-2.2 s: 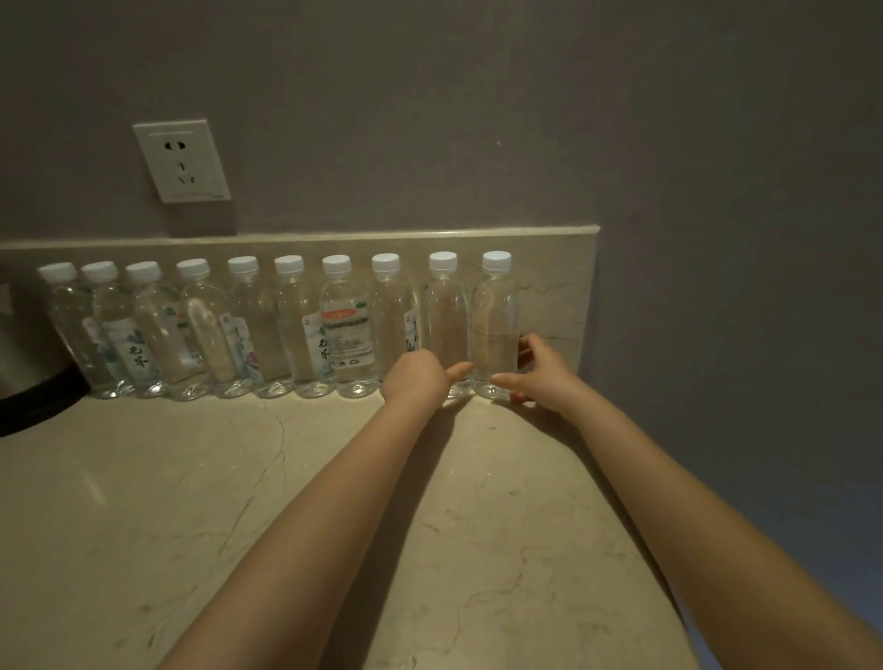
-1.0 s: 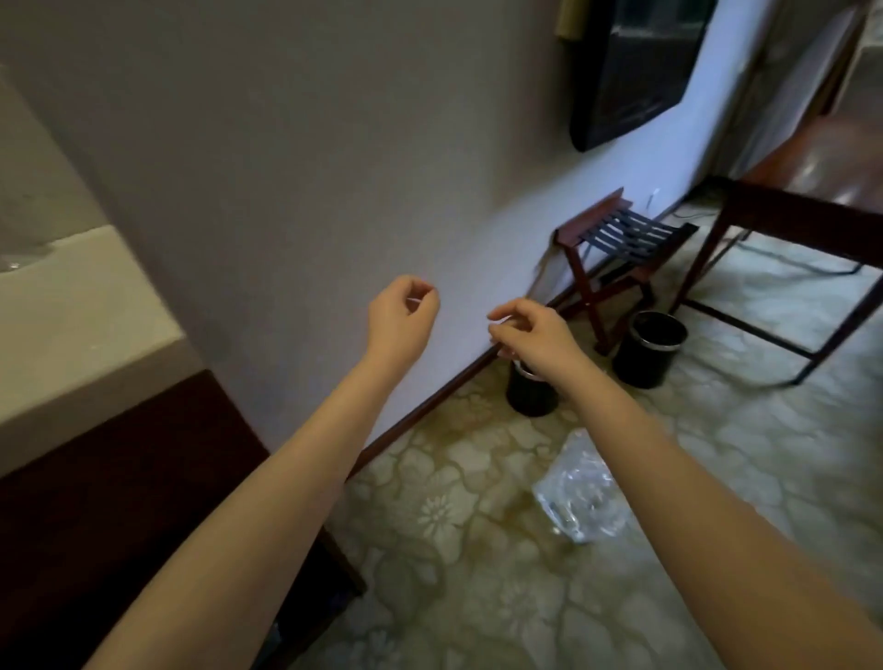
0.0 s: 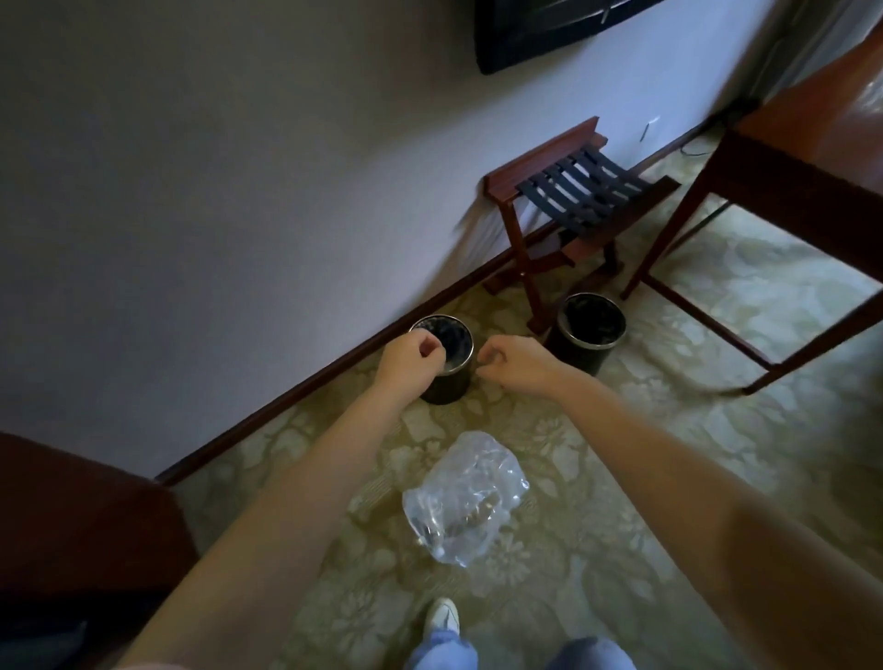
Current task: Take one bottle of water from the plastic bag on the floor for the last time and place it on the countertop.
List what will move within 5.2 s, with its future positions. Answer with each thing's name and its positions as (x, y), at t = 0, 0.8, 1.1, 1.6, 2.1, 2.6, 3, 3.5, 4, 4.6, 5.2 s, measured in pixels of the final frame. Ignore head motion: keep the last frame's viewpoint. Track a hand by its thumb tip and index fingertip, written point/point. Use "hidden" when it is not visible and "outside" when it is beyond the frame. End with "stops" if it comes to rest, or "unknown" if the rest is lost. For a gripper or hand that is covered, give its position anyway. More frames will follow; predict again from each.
clear plastic bag: (465, 497) (465, 497) (465, 497) (465, 473) (463, 465) (464, 471) (469, 497) (503, 542) (503, 542) hidden hidden
white-capped water bottle: hidden (486, 512) (486, 512) (465, 516) (450, 519) (450, 522) (438, 527) (421, 523) (381, 502) hidden hidden
left hand: (441, 347)/(444, 349) (458, 481)/(456, 485) (453, 527)/(449, 531) (446, 522)/(443, 531) (448, 548)/(454, 556) (444, 551)/(445, 550) (430, 558)/(434, 557) (434, 544)/(408, 547) (417, 496)/(369, 495) unknown
right hand: (476, 369)/(477, 363) (489, 454)/(484, 449) (473, 508)/(473, 505) (446, 521)/(436, 518) (441, 542)/(422, 542) (438, 540)/(423, 540) (419, 536)/(414, 526) (404, 529)/(405, 517) (310, 514)/(311, 485) unknown

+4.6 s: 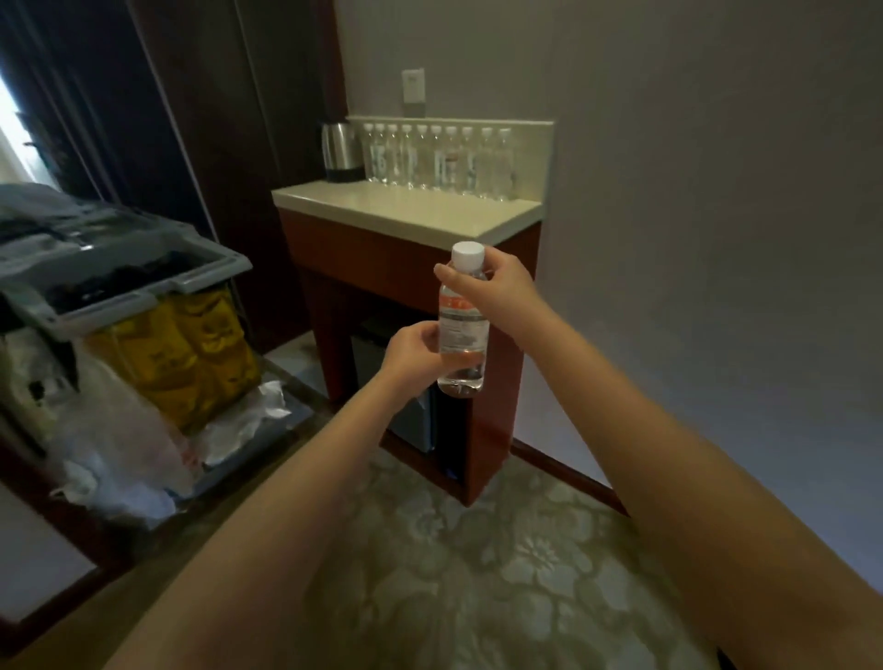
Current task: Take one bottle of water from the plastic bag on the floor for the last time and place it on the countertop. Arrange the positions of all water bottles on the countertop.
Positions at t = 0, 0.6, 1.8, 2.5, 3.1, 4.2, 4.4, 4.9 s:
white-capped water bottle: (464, 322) (408, 182) (521, 166) (521, 170) (513, 164) stops
left hand: (482, 353)/(466, 333) (424, 208)/(419, 198) (495, 157)/(494, 152) (495, 171)/(490, 178) (505, 129)/(499, 137) (512, 137)/(500, 140) (507, 139)/(505, 139) (515, 131)/(503, 135)
right hand: (434, 267)/(446, 270) (396, 146)/(399, 141) (524, 144)/(533, 140) (511, 182)/(530, 173) (518, 135)/(518, 134) (523, 141)/(528, 138) (522, 138)/(534, 139) (519, 140)/(525, 134)

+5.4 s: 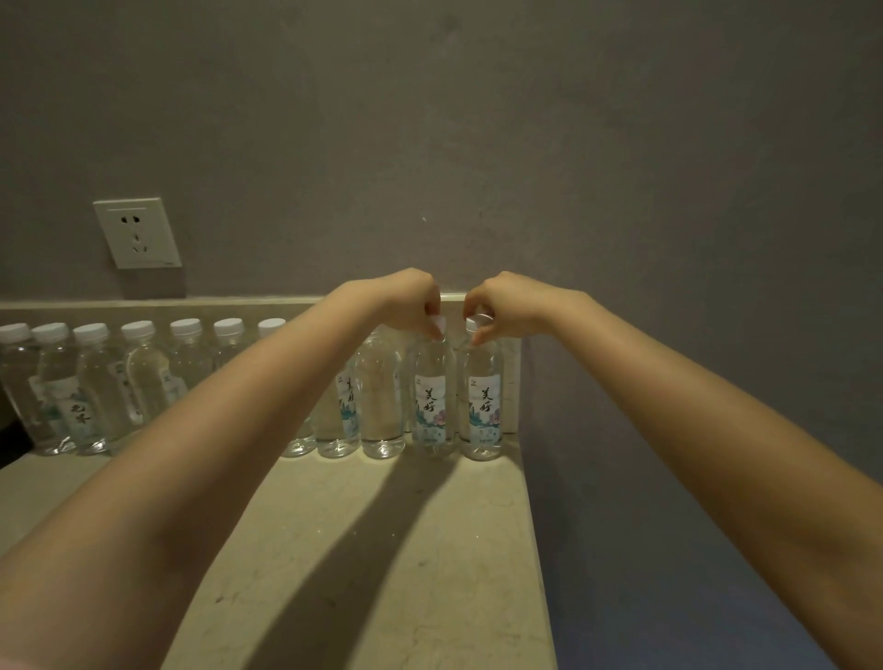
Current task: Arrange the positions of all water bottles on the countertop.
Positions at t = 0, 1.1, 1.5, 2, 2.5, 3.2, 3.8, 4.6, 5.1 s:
white-capped water bottle: (480, 391) (449, 378) stops
white-capped water bottle: (432, 390) (414, 391) stops
white-capped water bottle: (381, 392) (354, 394) (358, 393) (350, 390) (360, 390) (357, 392) (348, 393) (305, 383) (305, 383)
white-capped water bottle: (335, 401) (278, 396) (294, 392) (306, 390) (318, 389) (325, 393) (323, 393) (332, 397) (332, 397)
white-capped water bottle: (232, 348) (232, 348) (232, 348) (232, 348) (232, 348) (232, 348) (232, 348) (37, 396) (92, 393)
left hand: (440, 335)/(426, 326) (334, 323)/(299, 328) (334, 332)/(312, 333) (341, 314)/(321, 315) (338, 332)/(330, 328) (338, 333)/(325, 332) (332, 326)/(306, 327) (251, 326)/(215, 331) (245, 330)/(215, 331)
right hand: (470, 339)/(463, 314) (364, 336)/(357, 317) (358, 337)/(372, 323) (360, 334)/(356, 308) (367, 337)/(381, 324) (362, 339)/(376, 323) (353, 317)/(353, 294) (274, 330)/(278, 317) (262, 327)/(294, 321)

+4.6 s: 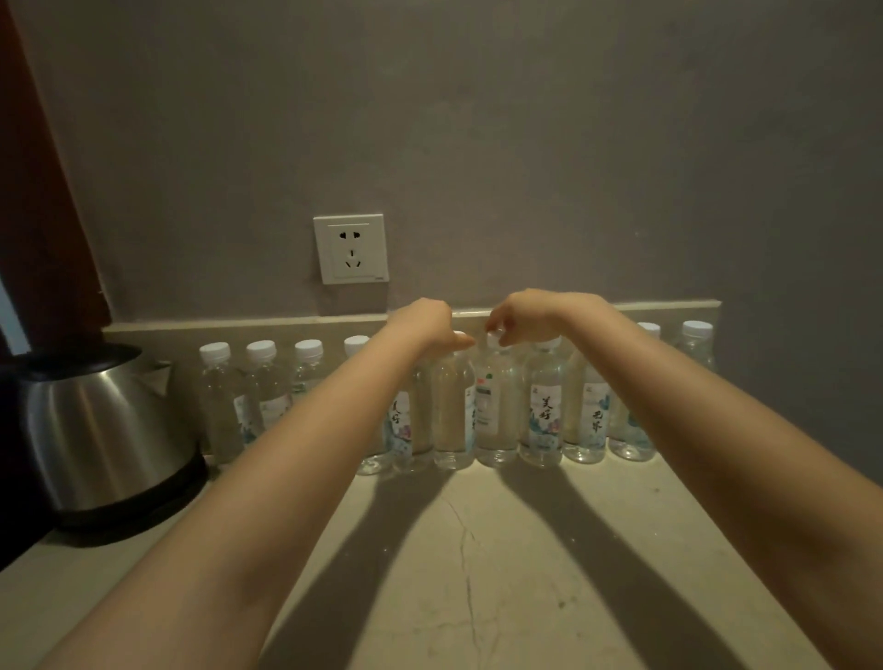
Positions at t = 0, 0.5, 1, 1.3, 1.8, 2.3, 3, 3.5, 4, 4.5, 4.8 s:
white-capped water bottle: (498, 401) (502, 401) (502, 401) (504, 402) (507, 400) (507, 400) (457, 395) stops
white-capped water bottle: (370, 435) (370, 435) (370, 435) (370, 435) (370, 435) (370, 435) (370, 435) (349, 408) (359, 407) stops
left hand: (472, 338)/(436, 343) (463, 342)/(443, 343) (462, 341)/(443, 347) (463, 345)/(440, 346) (461, 346)/(441, 341) (465, 347)/(444, 346) (339, 323)/(334, 323) (353, 332)/(351, 330) (371, 349)/(346, 349) stops
right hand: (502, 341)/(486, 329) (488, 338)/(504, 332) (488, 343)/(497, 338) (490, 348)/(486, 331) (494, 348)/(492, 333) (494, 344)/(495, 334) (380, 331)/(382, 312) (392, 341)/(399, 331) (406, 348)/(393, 340) (403, 351)/(397, 332) (403, 351)/(398, 329)

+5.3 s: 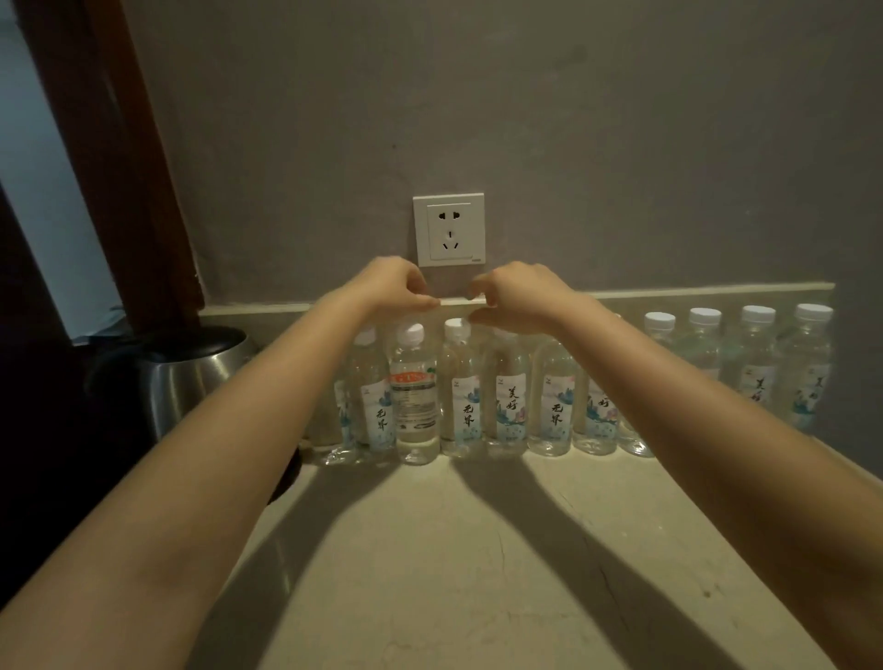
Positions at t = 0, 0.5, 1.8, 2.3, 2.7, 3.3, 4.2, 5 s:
white-capped water bottle: (374, 398) (353, 397) (359, 396) stops
white-capped water bottle: (333, 419) (333, 419) (333, 419) (333, 419) (333, 419) (333, 419) (314, 398) (316, 396)
left hand: (439, 301)/(425, 297) (356, 322)/(347, 325) (374, 333)/(361, 336) (375, 335)/(354, 341) (375, 336)/(350, 333) (371, 336)/(346, 341) (260, 296)/(253, 308) (330, 343)/(324, 331)
right hand: (468, 314)/(466, 293) (397, 335)/(397, 328) (394, 334)/(406, 322) (395, 340)/(402, 319) (412, 342)/(404, 325) (393, 320)/(390, 297) (303, 341)/(319, 326) (354, 340)/(366, 332)

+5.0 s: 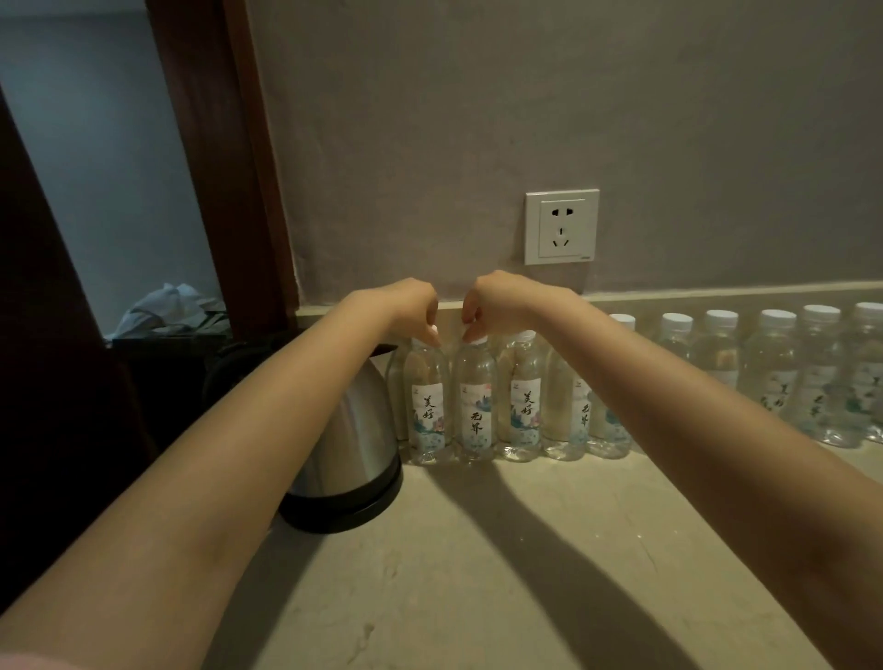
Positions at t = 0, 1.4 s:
left hand: (439, 343)/(427, 330) (534, 324)/(531, 330)
right hand: (464, 340)/(470, 332) (566, 329)/(558, 317)

